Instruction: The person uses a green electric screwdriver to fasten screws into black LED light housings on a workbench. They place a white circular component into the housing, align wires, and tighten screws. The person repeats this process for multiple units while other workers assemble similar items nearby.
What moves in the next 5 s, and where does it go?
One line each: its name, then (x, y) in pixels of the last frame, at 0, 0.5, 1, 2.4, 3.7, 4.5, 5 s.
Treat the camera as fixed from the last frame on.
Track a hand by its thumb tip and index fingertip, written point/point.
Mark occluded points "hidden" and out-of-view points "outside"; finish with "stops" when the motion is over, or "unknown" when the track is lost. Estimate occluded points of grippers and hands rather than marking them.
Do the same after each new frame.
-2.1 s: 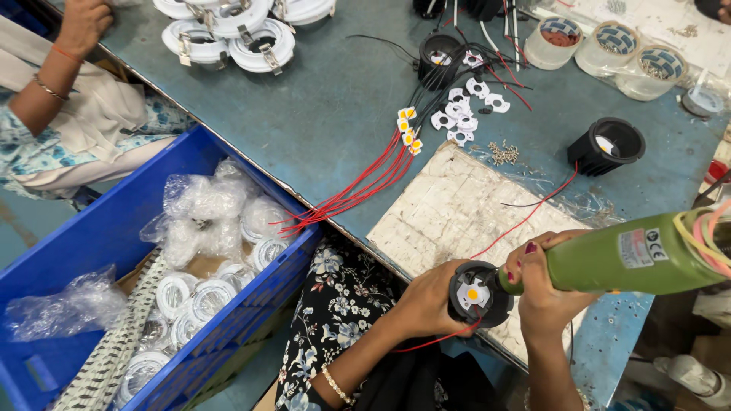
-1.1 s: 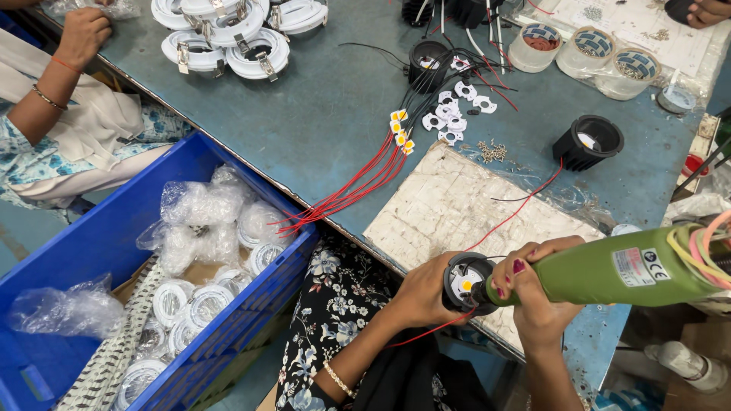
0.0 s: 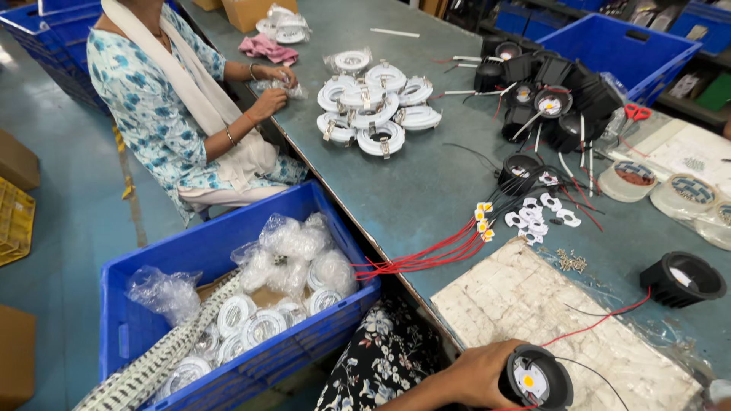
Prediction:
left hand: outside/(524, 352) (525, 389)/(529, 347) (522, 384)/(522, 348) (523, 387)/(522, 349) (521, 384)/(520, 348) (523, 382)/(523, 346) (526, 388)/(526, 346)
right hand: (605, 361)/(610, 351) (552, 371)/(556, 364) unknown

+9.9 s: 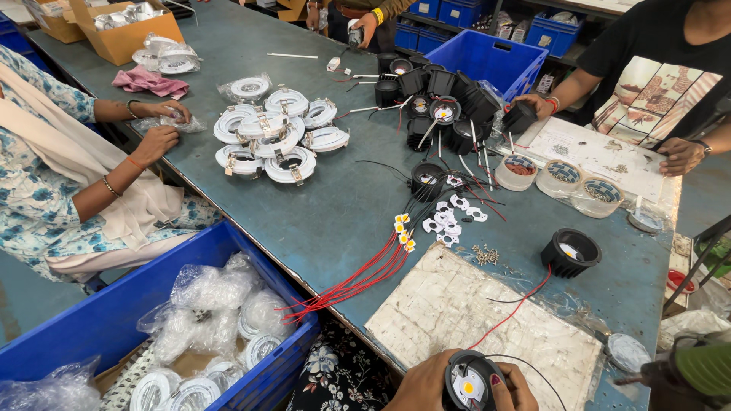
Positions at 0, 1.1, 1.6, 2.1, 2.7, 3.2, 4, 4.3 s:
left hand: (466, 394)/(461, 351) (472, 406)/(462, 353) (472, 409)/(463, 352) outside/(462, 351) outside/(463, 352) outside/(463, 352) (468, 399)/(461, 355) (469, 397)/(460, 355)

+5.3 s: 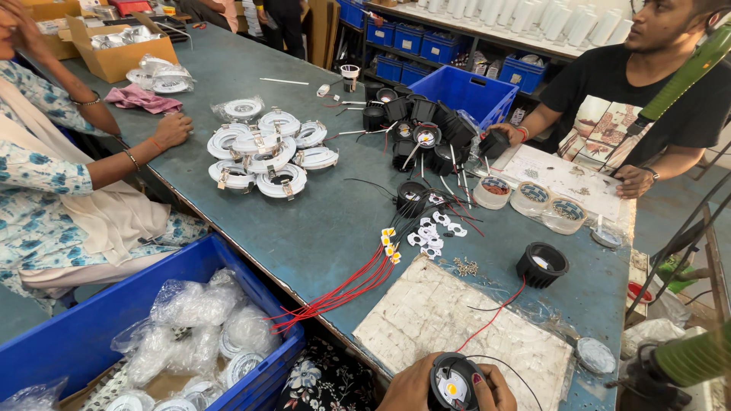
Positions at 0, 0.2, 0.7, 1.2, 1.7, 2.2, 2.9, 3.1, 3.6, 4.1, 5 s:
left hand: (455, 400)/(443, 354) (454, 398)/(445, 353) (457, 406)/(445, 353) (459, 410)/(446, 353) outside/(446, 353) outside/(450, 354) stops

